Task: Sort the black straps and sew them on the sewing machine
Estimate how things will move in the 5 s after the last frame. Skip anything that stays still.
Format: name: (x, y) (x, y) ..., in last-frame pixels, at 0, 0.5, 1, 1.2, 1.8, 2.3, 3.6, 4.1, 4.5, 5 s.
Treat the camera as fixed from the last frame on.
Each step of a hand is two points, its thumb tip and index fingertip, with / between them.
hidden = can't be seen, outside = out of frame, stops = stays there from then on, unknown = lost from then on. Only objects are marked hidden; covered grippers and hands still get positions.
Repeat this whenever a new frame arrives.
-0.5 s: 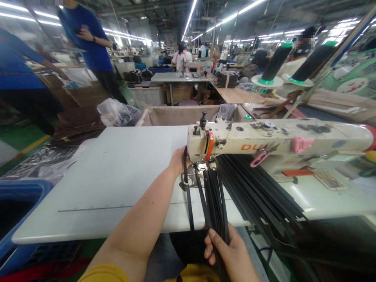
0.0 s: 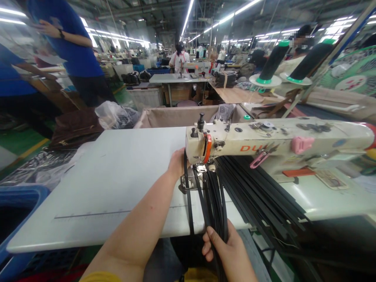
bundle of black straps: (216, 210) (218, 211) (220, 218) (220, 222) (221, 221) (219, 220) (216, 214) stops
single black strap: hidden hidden hidden hidden (206, 209) hidden (203, 200) (202, 198) (202, 198) (202, 205)
right hand: (206, 223)/(211, 228) (207, 221)/(211, 224) (217, 228)/(212, 234) (217, 239)/(212, 244) (214, 242)/(218, 244) (216, 239)/(215, 240) (206, 221)/(212, 224) (207, 218)/(212, 220) (207, 217)/(211, 219) (218, 227)/(217, 226)

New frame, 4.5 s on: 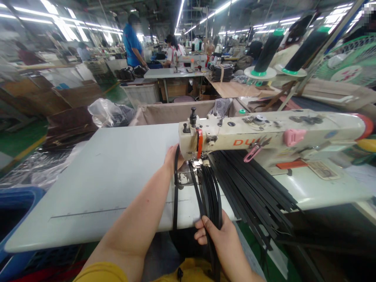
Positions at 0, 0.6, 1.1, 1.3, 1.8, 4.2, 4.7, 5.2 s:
bundle of black straps: (211, 205) (213, 205) (233, 178) (230, 167) (227, 166) (218, 215) (215, 211) (215, 208)
single black strap: (197, 192) (198, 199) (194, 185) (193, 180) hidden hidden hidden hidden
single black strap: hidden hidden hidden hidden hidden (198, 202) (198, 196) (197, 194)
right hand: (201, 211)/(206, 212) (213, 219)/(212, 219) (234, 192)/(243, 182) (229, 179)/(237, 175) (228, 179)/(232, 175) (209, 237)/(211, 243) (203, 226)/(206, 229) (203, 224)/(204, 228)

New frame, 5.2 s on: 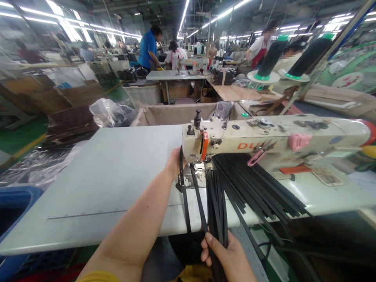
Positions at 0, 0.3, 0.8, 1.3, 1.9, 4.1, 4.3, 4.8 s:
bundle of black straps: (217, 213) (217, 214) (218, 216) (220, 224) (221, 224) (216, 216) (217, 217) (220, 225)
left hand: (190, 156)/(190, 154) (189, 155)/(190, 155) (190, 176)/(193, 170) (189, 177)/(194, 171) (189, 177)/(194, 173) unknown
right hand: (205, 230)/(206, 234) (204, 229)/(206, 232) (208, 227)/(206, 232) (215, 234)/(210, 239) (213, 242)/(215, 246) (206, 230)/(205, 238) (206, 230)/(206, 237) (223, 231)/(210, 239)

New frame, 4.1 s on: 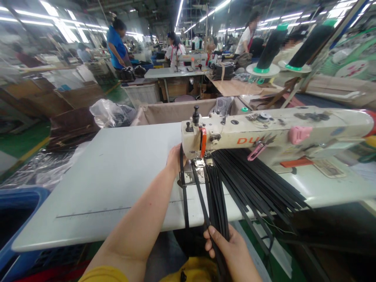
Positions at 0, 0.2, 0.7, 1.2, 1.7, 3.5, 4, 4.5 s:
bundle of black straps: (217, 210) (218, 211) (221, 218) (220, 222) (220, 219) stops
single black strap: (200, 194) (201, 195) (199, 193) (197, 181) hidden hidden hidden hidden
right hand: (208, 223)/(207, 232) (208, 224)/(209, 231) (225, 224)/(213, 232) (214, 240)/(215, 233) (214, 235)/(214, 232) (211, 242)/(216, 241) (211, 240)/(214, 242) (216, 243)/(211, 247)

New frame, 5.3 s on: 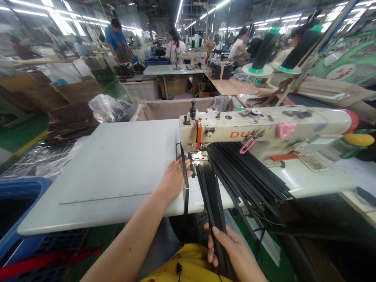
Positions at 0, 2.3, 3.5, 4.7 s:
bundle of black straps: (213, 208) (208, 196) (226, 183) (223, 165)
left hand: (189, 171)/(191, 163) (187, 148)/(187, 145) (187, 169)/(191, 163) (188, 169)/(191, 162)
right hand: (213, 225)/(205, 226) (197, 206)/(202, 209) (228, 208)/(224, 203) (230, 181)/(232, 174)

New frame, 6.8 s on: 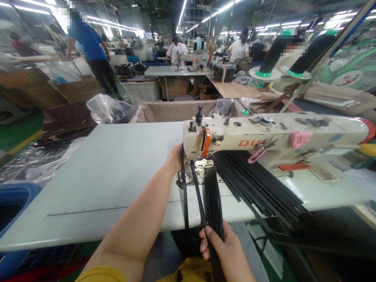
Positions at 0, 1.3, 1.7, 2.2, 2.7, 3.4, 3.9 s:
bundle of black straps: (214, 207) (214, 217) (218, 219) (219, 217) (218, 214) (216, 211) (215, 209)
single black strap: hidden hidden (206, 209) (205, 208) (205, 205) (201, 199) (200, 197)
right hand: (205, 223)/(206, 226) (213, 235)/(208, 240) (215, 244)/(211, 244) (211, 241)/(213, 241) (210, 239)/(211, 238) (206, 229)/(208, 230) (204, 224)/(207, 227)

